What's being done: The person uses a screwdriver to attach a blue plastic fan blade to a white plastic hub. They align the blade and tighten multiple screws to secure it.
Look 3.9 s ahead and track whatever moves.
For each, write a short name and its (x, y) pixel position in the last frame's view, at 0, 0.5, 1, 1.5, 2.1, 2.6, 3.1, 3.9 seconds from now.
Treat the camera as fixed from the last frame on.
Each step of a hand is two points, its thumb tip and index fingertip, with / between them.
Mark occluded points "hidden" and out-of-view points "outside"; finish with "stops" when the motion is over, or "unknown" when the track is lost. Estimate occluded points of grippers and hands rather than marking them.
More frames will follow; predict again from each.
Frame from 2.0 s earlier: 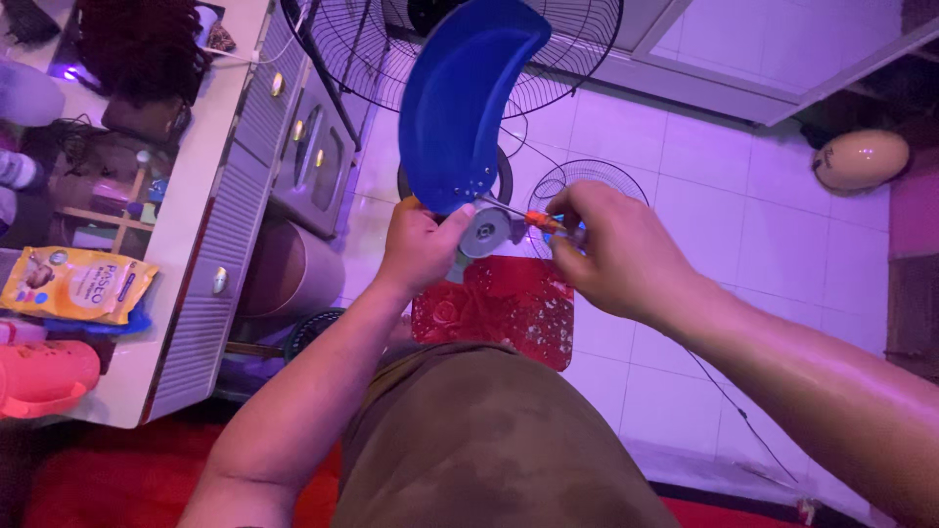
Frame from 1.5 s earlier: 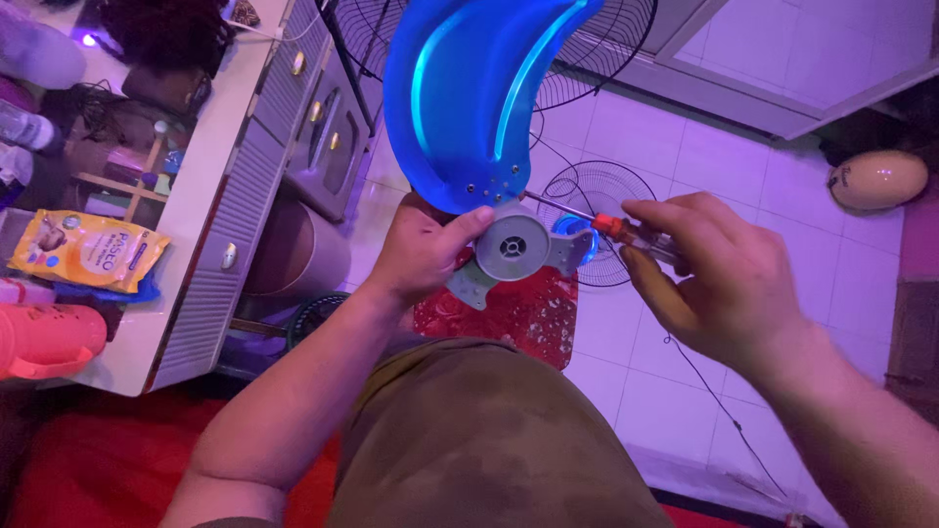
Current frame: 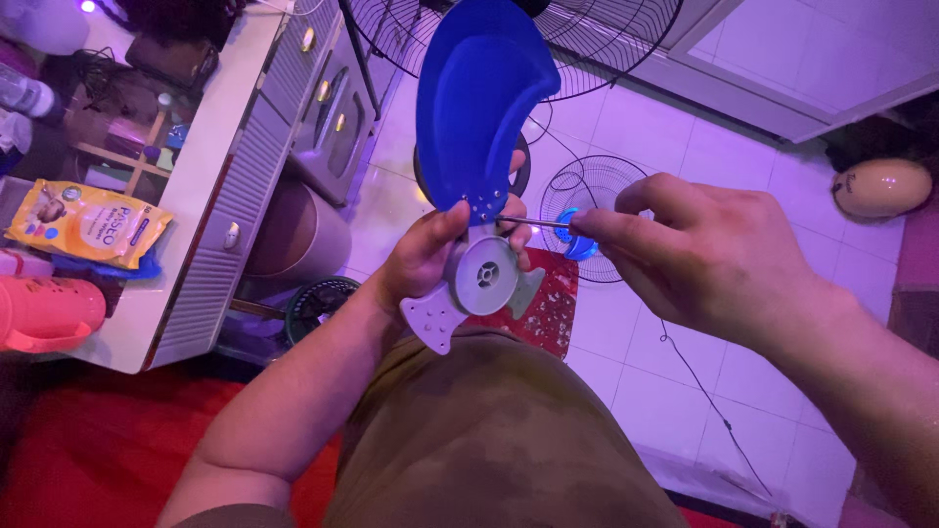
blue fan blade with white hub: (475, 158) (485, 158) (501, 173) (514, 186) (520, 179) (526, 189) (515, 183) (508, 195)
orange-handled screwdriver: (578, 227) (574, 230) (570, 242) (573, 253) (581, 246) (573, 256) (574, 244) (564, 254)
left hand: (456, 202)/(522, 159) (455, 203)/(531, 171) (491, 218)/(532, 183) (501, 236)/(528, 191) (495, 224)/(540, 184) (486, 233)/(539, 191) (468, 196)/(533, 189) (472, 213)/(526, 204)
right hand: (606, 251)/(579, 224) (603, 247)/(575, 226) (624, 278)/(579, 240) (580, 262)/(571, 264) (620, 287)/(590, 236) (580, 261)/(579, 288) (619, 279)/(573, 233) (582, 284)/(572, 253)

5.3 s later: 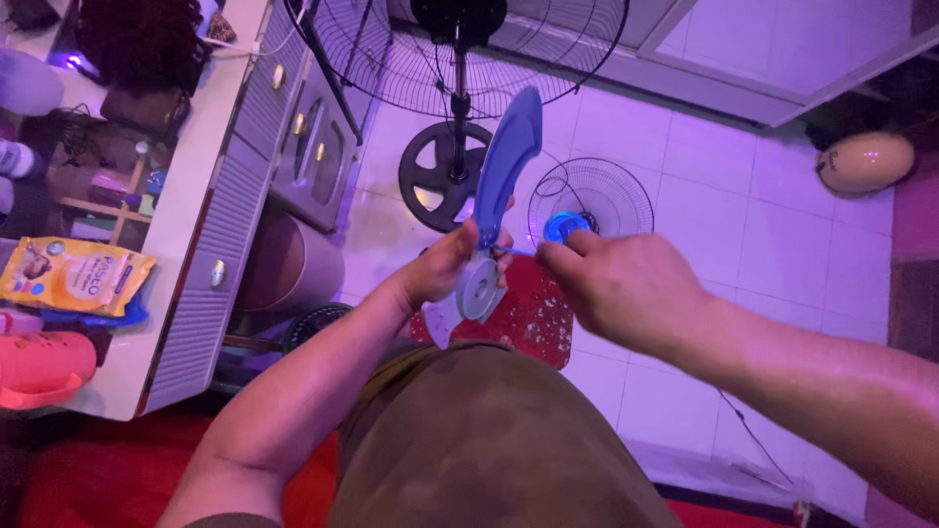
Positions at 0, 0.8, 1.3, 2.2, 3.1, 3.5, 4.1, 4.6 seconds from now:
blue fan blade with white hub: (494, 197) (484, 187) (476, 172) (488, 179) (491, 188) (481, 171) stops
orange-handled screwdriver: (544, 257) (576, 245) (575, 240) (572, 240) (563, 248) (547, 251) (557, 243) (556, 244)
left hand: (462, 223)/(511, 202) (488, 247)/(517, 200) (496, 267)/(524, 190) (500, 282)/(528, 197) (501, 282)/(521, 204) (415, 180)/(537, 202) (469, 196)/(546, 205) (469, 189)/(545, 202)
right hand: (560, 288)/(547, 257) (583, 263)/(578, 244) (595, 265)/(581, 238) (597, 264)/(573, 235) (571, 273)/(571, 250) (564, 279)/(555, 246) (577, 265)/(567, 241) (576, 270)/(567, 242)

